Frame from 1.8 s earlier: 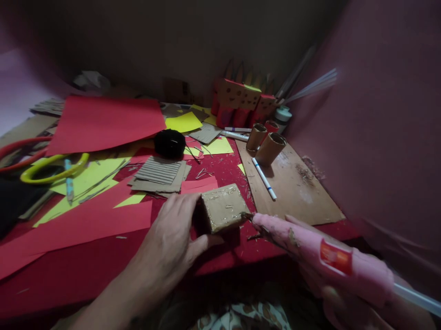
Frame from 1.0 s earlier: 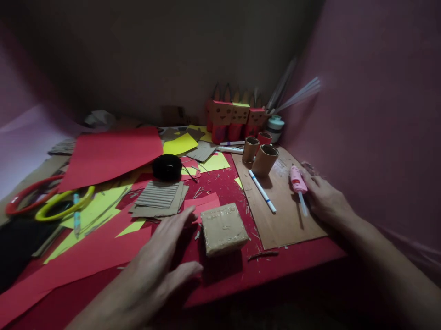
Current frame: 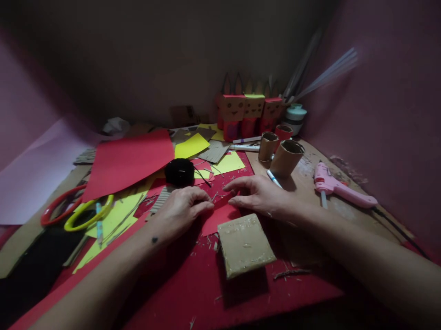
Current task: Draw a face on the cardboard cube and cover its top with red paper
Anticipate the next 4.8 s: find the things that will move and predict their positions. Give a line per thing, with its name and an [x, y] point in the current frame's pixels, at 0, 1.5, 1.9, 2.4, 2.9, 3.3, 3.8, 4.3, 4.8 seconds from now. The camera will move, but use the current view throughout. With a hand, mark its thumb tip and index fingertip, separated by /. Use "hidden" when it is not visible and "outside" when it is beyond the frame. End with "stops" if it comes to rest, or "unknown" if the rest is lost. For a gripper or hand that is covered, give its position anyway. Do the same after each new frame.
narrow red paper strip: [220, 221] [239, 218] [239, 220] [239, 222] [236, 224] [238, 225] [238, 225] [234, 228] [238, 224]
left hand: [213, 204]/[208, 211] [224, 216]/[204, 241] [225, 218]/[209, 243] [227, 225]/[208, 248] [221, 217]/[208, 237] [224, 227]/[223, 239] [221, 219]/[216, 235] [214, 205]/[208, 219] [210, 217]/[208, 209]
right hand: [229, 202]/[221, 194] [250, 206]/[249, 205] [252, 211]/[249, 208] [250, 215]/[249, 211] [249, 217]/[248, 212] [246, 219]/[249, 215] [249, 213]/[249, 212] [240, 214]/[245, 216] [249, 196]/[254, 204]

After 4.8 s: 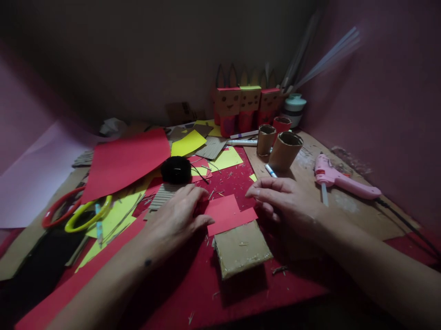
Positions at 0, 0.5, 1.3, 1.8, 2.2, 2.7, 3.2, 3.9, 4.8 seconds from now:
red paper square: [220, 209] [202, 186] [248, 286] [245, 259] [243, 257] [244, 257] [244, 260] [238, 255] [239, 259]
left hand: [208, 214]/[206, 206] [197, 189]/[194, 191] [224, 256]/[199, 227] [227, 236]/[203, 217] [225, 236]/[207, 222] [225, 242]/[217, 240] [218, 243]/[217, 238] [221, 266]/[227, 245] [213, 264]/[225, 226]
right hand: [244, 191]/[251, 200] [248, 185]/[251, 186] [283, 275]/[264, 279] [270, 245]/[258, 250] [270, 240]/[257, 247] [270, 243]/[259, 249] [278, 247]/[254, 233] [265, 257]/[250, 261] [267, 263]/[240, 230]

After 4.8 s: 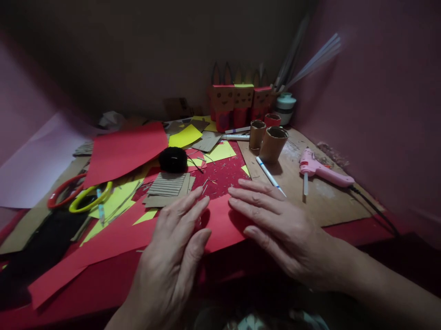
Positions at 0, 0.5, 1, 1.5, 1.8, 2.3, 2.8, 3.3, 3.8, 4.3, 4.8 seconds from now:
cardboard cube with a drawn face: hidden hidden [228, 236] [222, 210] [229, 183] [220, 174] [219, 176] [214, 188] [213, 188] [206, 196] [206, 195]
red paper square: [223, 224] [223, 224] [228, 218] [220, 204] [205, 186] [206, 187] [201, 188] [204, 197] [207, 198] [204, 204] [205, 203]
left hand: [202, 232]/[213, 202] [211, 244]/[223, 212] [216, 234]/[199, 195] [207, 226]/[192, 175] [188, 210]/[177, 164] [215, 228]/[197, 168] [211, 239]/[192, 174] [196, 164]/[198, 157] [196, 163]/[196, 160] [193, 168]/[185, 171] [189, 161]/[192, 166]
right hand: [246, 229]/[226, 205] [239, 235]/[221, 212] [243, 233]/[243, 175] [238, 219]/[242, 156] [228, 196]/[222, 136] [226, 195]/[228, 138] [223, 199]/[217, 171] [218, 210]/[222, 164] [217, 211]/[222, 162] [220, 211]/[214, 169] [218, 211]/[214, 168]

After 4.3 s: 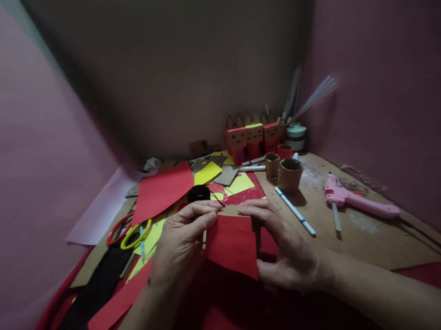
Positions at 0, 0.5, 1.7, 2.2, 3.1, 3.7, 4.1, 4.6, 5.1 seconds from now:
cardboard cube with a drawn face: [233, 237] [232, 236] [246, 220] [249, 219] [251, 209] [252, 214] [241, 209] [243, 217] [247, 220]
red paper square: [232, 245] [232, 243] [242, 216] [244, 215] [245, 203] [244, 194] [234, 186] [240, 192] [242, 195]
left hand: [220, 210]/[213, 212] [216, 203]/[218, 205] [263, 252]/[240, 190] [272, 273]/[247, 197] [229, 214]/[216, 184] [246, 231]/[240, 194] [251, 223]/[235, 195] [251, 229]/[234, 195] [238, 210]/[237, 196]
right hand: [246, 251]/[238, 213] [244, 251]/[237, 212] [249, 237]/[249, 196] [250, 236]/[248, 197] [252, 228]/[252, 190] [258, 201]/[251, 179] [257, 205]/[247, 189] [246, 240]/[242, 199] [251, 216]/[247, 201]

